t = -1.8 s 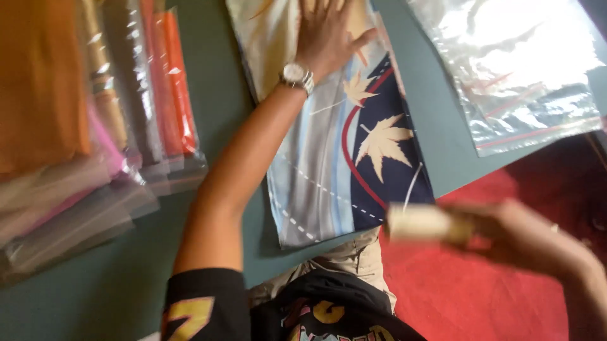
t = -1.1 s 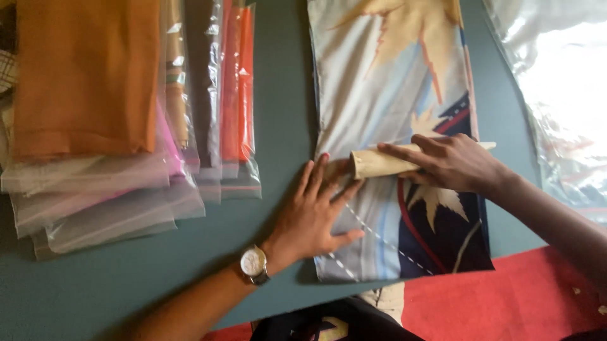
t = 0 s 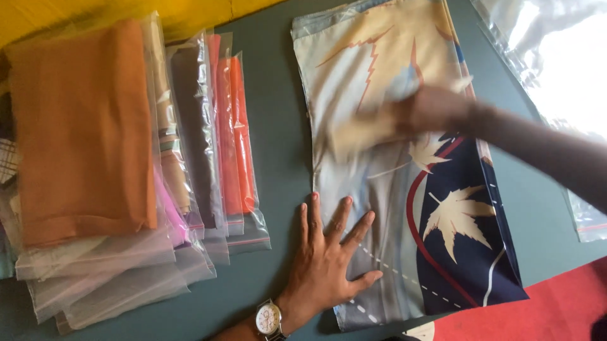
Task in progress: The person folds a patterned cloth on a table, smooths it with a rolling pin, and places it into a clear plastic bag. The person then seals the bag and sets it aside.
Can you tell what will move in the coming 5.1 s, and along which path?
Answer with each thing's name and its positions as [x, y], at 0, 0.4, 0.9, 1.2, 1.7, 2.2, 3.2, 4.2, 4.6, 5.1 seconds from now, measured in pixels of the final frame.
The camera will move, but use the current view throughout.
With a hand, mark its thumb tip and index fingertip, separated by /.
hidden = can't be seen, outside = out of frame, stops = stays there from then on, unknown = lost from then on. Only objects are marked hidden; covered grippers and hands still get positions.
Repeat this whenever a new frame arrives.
cream lint roller: [389, 123] [379, 116] [370, 48] [355, 90] [406, 74] outside [476, 143] [481, 263] [510, 293] [407, 309]
left hand: [382, 275]/[372, 213] [383, 275]/[373, 214] [382, 275]/[373, 213] [381, 278]/[370, 214] [381, 275]/[369, 212] [381, 272]/[371, 211] [381, 269]/[370, 209] [382, 284]/[374, 216] [382, 279]/[374, 214] [354, 233]/[362, 204]
right hand: [397, 130]/[375, 109] [383, 139]/[356, 108] [370, 57]/[355, 30] [355, 108]/[327, 83] [404, 95]/[387, 59] [444, 5]/outside [466, 170]/[493, 121] [482, 285]/[488, 250] [492, 305]/[516, 277] [397, 325]/[389, 289]

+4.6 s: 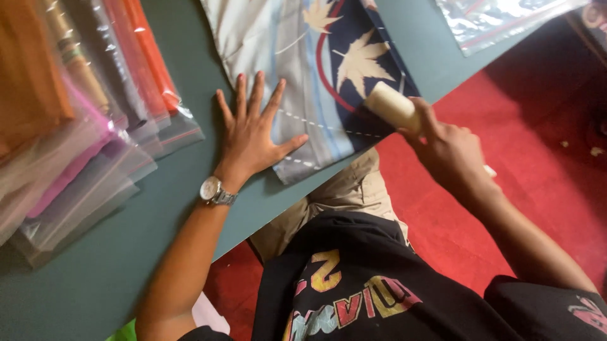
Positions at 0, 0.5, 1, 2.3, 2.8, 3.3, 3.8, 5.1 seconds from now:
cream lint roller: [413, 118] [331, 155] [320, 184] [328, 83] [315, 91] outside [303, 72] [414, 88]
left hand: [306, 139]/[283, 81] [273, 107]/[272, 78] [273, 107]/[272, 77] [290, 144]/[294, 132] [285, 176]/[290, 167] [279, 175]/[292, 166] [281, 176]/[288, 171] [290, 182]/[303, 167]
right hand: [402, 135]/[413, 103] [329, 175]/[311, 141] [322, 207]/[297, 175] [330, 103]/[311, 67] [323, 110]/[292, 83] outside [311, 73]/[290, 52] [419, 107]/[421, 83]

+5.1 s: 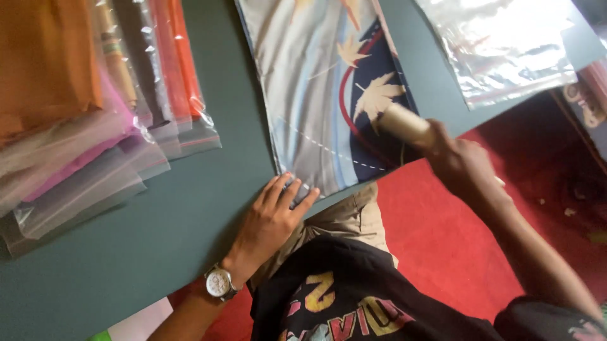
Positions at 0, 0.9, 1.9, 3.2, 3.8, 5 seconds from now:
leaf-patterned blue and grey cloth: [327, 76] [327, 76] [328, 84] [329, 164] [309, 110] [308, 76]
cream lint roller: [425, 135] [440, 61] stops
left hand: [300, 204]/[314, 192] [306, 205]/[307, 186] [278, 210]/[280, 206] [244, 304]/[258, 300] [237, 92]/[236, 84] [383, 28]/[365, 39]
right hand: [427, 153]/[431, 132] [419, 93]/[444, 60] [414, 185]/[398, 184] [455, 263]/[442, 255] [376, 63]/[369, 57] [246, 91]/[249, 40]

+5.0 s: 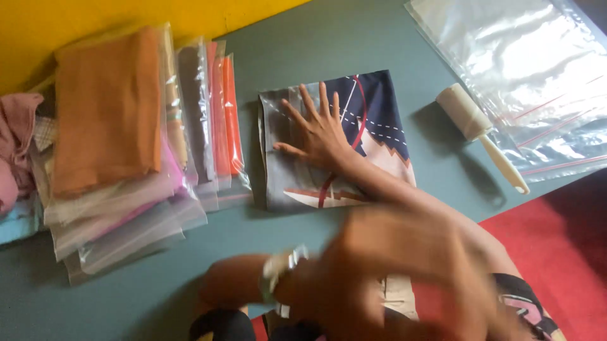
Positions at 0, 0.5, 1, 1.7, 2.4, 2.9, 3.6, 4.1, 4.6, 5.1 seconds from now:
left hand: [402, 118]/[386, 122] [414, 259]/[407, 253] [389, 280]/[391, 275] [363, 313]/[369, 308] [380, 275]/[389, 269] [465, 257]/[452, 230] [302, 71]/[298, 84] [298, 81]/[295, 90] [301, 74]/[296, 81] [327, 163]/[305, 117]
right hand: [275, 146]/[282, 98] [255, 132]/[266, 89] unknown

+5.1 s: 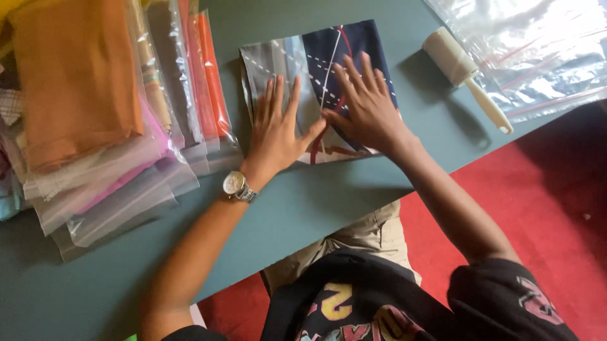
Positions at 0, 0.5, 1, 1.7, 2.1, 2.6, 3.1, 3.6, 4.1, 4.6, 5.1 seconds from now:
cream lint roller: [463, 74] [463, 74] [468, 72] [329, 111] [310, 141] [338, 113] [300, 66] [288, 53] [324, 65] [375, 31] [361, 42]
left hand: [323, 121]/[297, 74] [313, 139]/[288, 96] [307, 106]/[283, 71] [283, 73]/[275, 49] [282, 74]/[275, 47] [266, 92]/[259, 66] [279, 168]/[280, 159] [275, 169]/[278, 160] stops
right hand: [325, 112]/[334, 64] [334, 132]/[350, 85] [435, 77]/[460, 36] [316, 124]/[307, 93] [310, 157]/[292, 129] [339, 136]/[333, 109] [312, 75]/[286, 63] [294, 69]/[265, 50] [329, 73]/[304, 50] [379, 38]/[358, 13] [372, 52]/[353, 20]

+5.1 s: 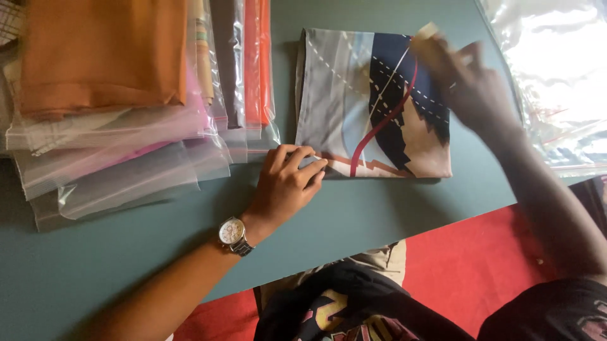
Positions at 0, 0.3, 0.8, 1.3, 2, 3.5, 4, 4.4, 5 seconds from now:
cream lint roller: [444, 62] [461, 62] [429, 157] [518, 116] [543, 123] stops
left hand: [318, 169]/[324, 163] [319, 170]/[325, 162] [320, 168]/[327, 162] [322, 171]/[328, 162] [307, 170]/[321, 160] [327, 76]/[293, 69] [313, 74]/[302, 58] [320, 71]/[307, 59] [317, 70]/[324, 51]
right hand: [443, 73]/[439, 36] [457, 68]/[441, 44] [447, 168]/[426, 133] [500, 118]/[518, 83] [438, 146]/[445, 122] [417, 65]/[438, 76] [431, 67]/[456, 49] [435, 66]/[436, 69] [434, 68]/[427, 56]

